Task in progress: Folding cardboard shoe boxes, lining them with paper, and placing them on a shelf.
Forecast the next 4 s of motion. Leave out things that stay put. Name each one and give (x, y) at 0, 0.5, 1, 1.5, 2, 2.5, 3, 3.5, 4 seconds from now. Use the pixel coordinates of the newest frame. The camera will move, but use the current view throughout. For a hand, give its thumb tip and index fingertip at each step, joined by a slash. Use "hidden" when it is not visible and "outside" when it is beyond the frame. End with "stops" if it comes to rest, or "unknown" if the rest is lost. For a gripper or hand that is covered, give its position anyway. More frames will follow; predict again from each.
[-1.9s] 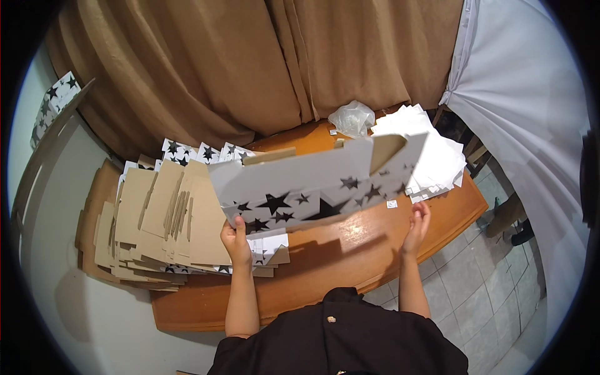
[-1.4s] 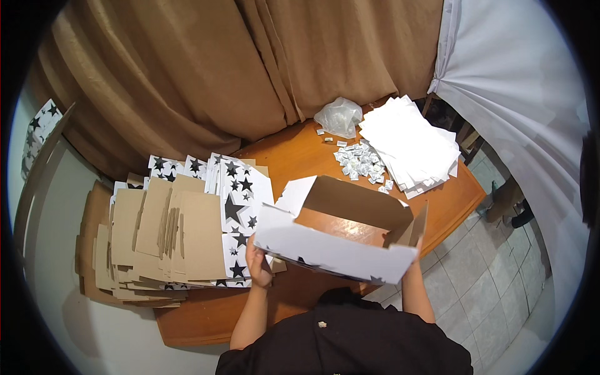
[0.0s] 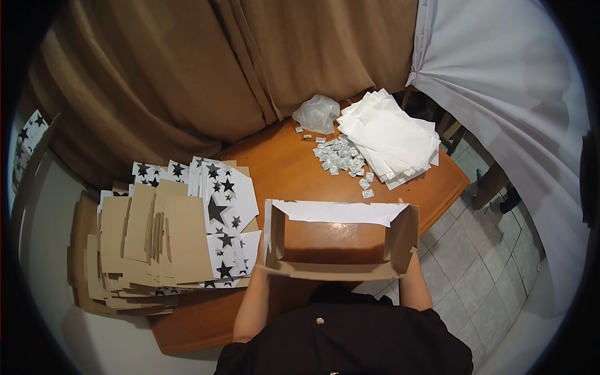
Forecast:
star-patterned cardboard shoe box: (337, 239) (335, 240) (333, 257) (333, 255) (336, 253) (337, 248) (332, 249) (330, 246) (329, 244)
left hand: (265, 233)/(275, 231) (271, 237)/(278, 231) (278, 253)/(279, 243) (265, 245)/(263, 236) (318, 265)/(317, 252) (312, 261)/(297, 226) (287, 250)/(274, 227) (314, 242)/(305, 220) (312, 241)/(305, 220)
right hand: (402, 209)/(387, 198) (392, 195)/(381, 201) (378, 229)/(379, 230) (385, 225)/(386, 225) (402, 215)/(401, 211) (403, 228)/(404, 209) (403, 236)/(397, 219) (391, 246)/(391, 210) (360, 256)/(357, 247)

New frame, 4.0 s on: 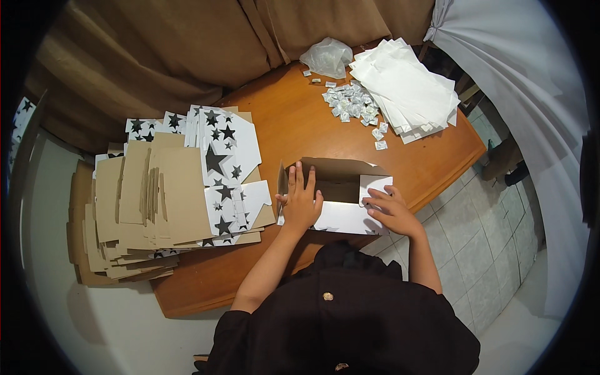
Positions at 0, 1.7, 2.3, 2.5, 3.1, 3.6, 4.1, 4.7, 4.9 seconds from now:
star-patterned cardboard shoe box: (337, 199) (333, 197) (334, 203) (333, 202) (334, 202) (336, 201) (336, 202) (332, 202) (330, 178)
left hand: (319, 194)/(312, 170) (307, 219)/(301, 197) (302, 213)/(296, 198) (300, 196)/(278, 174) (322, 209)/(312, 173) (320, 200)/(317, 180) (321, 200)/(305, 170) (271, 182)/(277, 200) (249, 169)/(267, 173)
right hand: (371, 214)/(368, 204) (374, 200)/(377, 166) (378, 192)/(379, 187) (371, 195)/(380, 176) (371, 206)/(386, 169) (376, 207)/(388, 168) (369, 197)/(383, 173) (393, 173)/(384, 189) (408, 157)/(393, 174)

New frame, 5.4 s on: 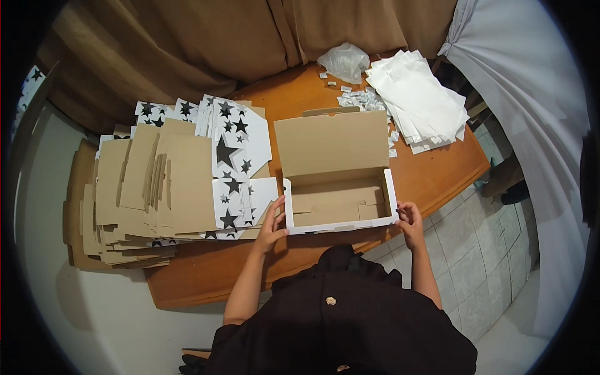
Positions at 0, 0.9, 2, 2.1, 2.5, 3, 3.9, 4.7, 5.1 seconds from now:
star-patterned cardboard shoe box: (337, 187) (337, 189) (331, 159) stops
white lining paper sheet: (419, 97) (419, 97) (419, 97) (419, 100) (420, 99) (402, 138) (333, 174) (348, 189) (339, 178)
left hand: (288, 233)/(283, 197) (298, 229)/(297, 215) (290, 191)/(291, 181) (292, 188)/(293, 176) (300, 187)/(302, 176) (323, 173)/(323, 173) (304, 206)/(298, 209) (346, 196)/(354, 184) (341, 195)/(344, 190)
right hand: (397, 223)/(401, 207) (394, 216)/(392, 203) (441, 143)/(444, 135) (439, 150)/(440, 145) (440, 148)/(439, 148) (379, 189)/(380, 184) (353, 200)/(356, 183) (392, 156)/(392, 150) (391, 165)/(391, 157)

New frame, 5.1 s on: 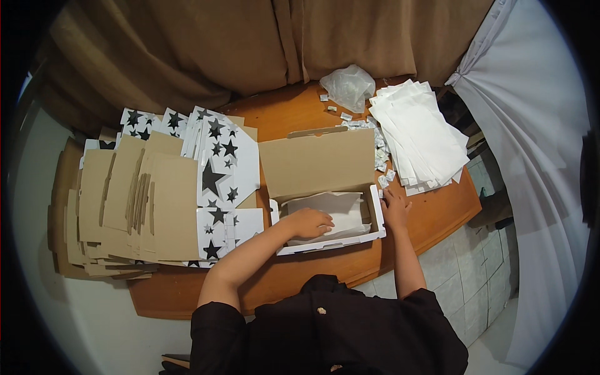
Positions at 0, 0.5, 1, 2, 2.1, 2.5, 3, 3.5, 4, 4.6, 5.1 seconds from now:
star-patterned cardboard shoe box: (323, 199) (323, 199) (323, 199) (323, 199) (323, 199) (323, 199) (322, 200) (319, 203) (324, 206) (326, 214) (321, 221)
white lining paper sheet: (328, 216) (328, 216) (332, 217) (322, 225) (320, 221) (324, 224) (325, 218) (326, 222) (319, 234) stops
small silica gel packet: (383, 195) (395, 211) (349, 224) (337, 217) (334, 220) (325, 234) stops
left hand: (328, 232)/(332, 226) (321, 235)/(319, 232) (325, 208)/(326, 204) (325, 228)/(330, 224) (325, 230)/(328, 226) (312, 214)/(315, 208) (306, 211)/(302, 206) (321, 224)/(327, 206) (297, 246)/(297, 229) (282, 241)/(286, 224) (307, 252)/(307, 245)
right hand: (383, 202)/(384, 194) (397, 211)/(396, 212) (348, 226)/(349, 225) (342, 213)/(343, 210) (345, 209)/(343, 198) (364, 201)/(354, 199) (363, 197)/(359, 193) (350, 208)/(348, 192) (370, 219)/(382, 200) (371, 166)/(393, 153) (356, 185)/(379, 172)

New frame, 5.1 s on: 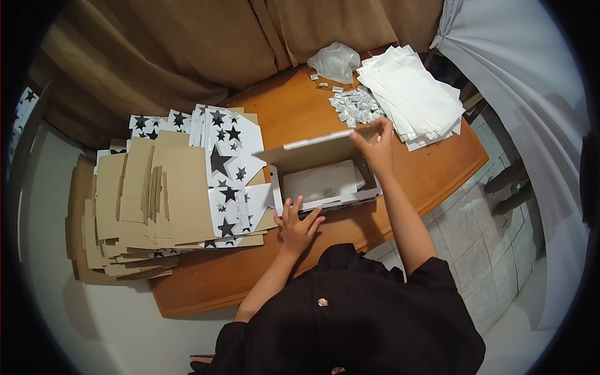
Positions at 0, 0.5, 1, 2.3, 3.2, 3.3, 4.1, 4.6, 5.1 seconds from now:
star-patterned cardboard shoe box: (322, 174) (327, 177) (327, 177) (328, 173) (327, 171) (327, 171) (325, 179) (303, 160) (168, 166)
left hand: (319, 219)/(318, 211) (324, 213)/(320, 207) (323, 216)/(320, 213) (312, 205)/(310, 194) (314, 204)/(312, 194) (314, 204)/(311, 195) (278, 192)/(262, 189) (257, 194)/(244, 193) (161, 202)/(133, 192)
right hand: (351, 136)/(372, 124) (354, 191)/(371, 174) (353, 204)/(364, 193) (336, 207)/(333, 202) (338, 197)/(343, 186) (338, 196)/(345, 187) (372, 201)/(377, 183) (352, 207)/(382, 155) (286, 186)/(325, 126)

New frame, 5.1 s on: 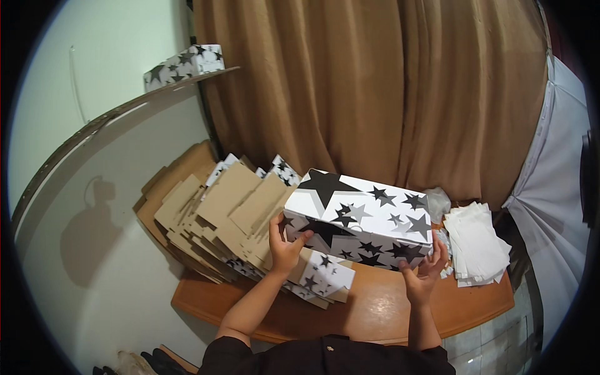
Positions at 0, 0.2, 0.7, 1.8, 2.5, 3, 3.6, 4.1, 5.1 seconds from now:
star-patterned cardboard shoe box: (357, 218) (315, 197) (256, 85) (189, 37) (179, 42) stops
flat star-patterned box blank: (302, 262) (302, 262) (302, 262) (302, 262) (302, 262) (302, 262) (302, 262) (302, 262) (354, 247)
left hand: (312, 233)/(288, 212) (265, 204)/(245, 180) (187, 113)/(172, 89) (194, 186)/(193, 172) (200, 180)/(201, 169) (209, 194)/(208, 178) (314, 291)/(316, 270) (313, 291)/(296, 277) (317, 230)/(295, 217)
right hand: (403, 265)/(438, 240) (374, 238)/(411, 209) (313, 143)/(338, 104) (208, 45)/(219, 28) (201, 40)/(214, 40) (223, 39)/(243, 35) (349, 238)/(354, 230) (401, 298)/(401, 293) (428, 285)/(436, 263)

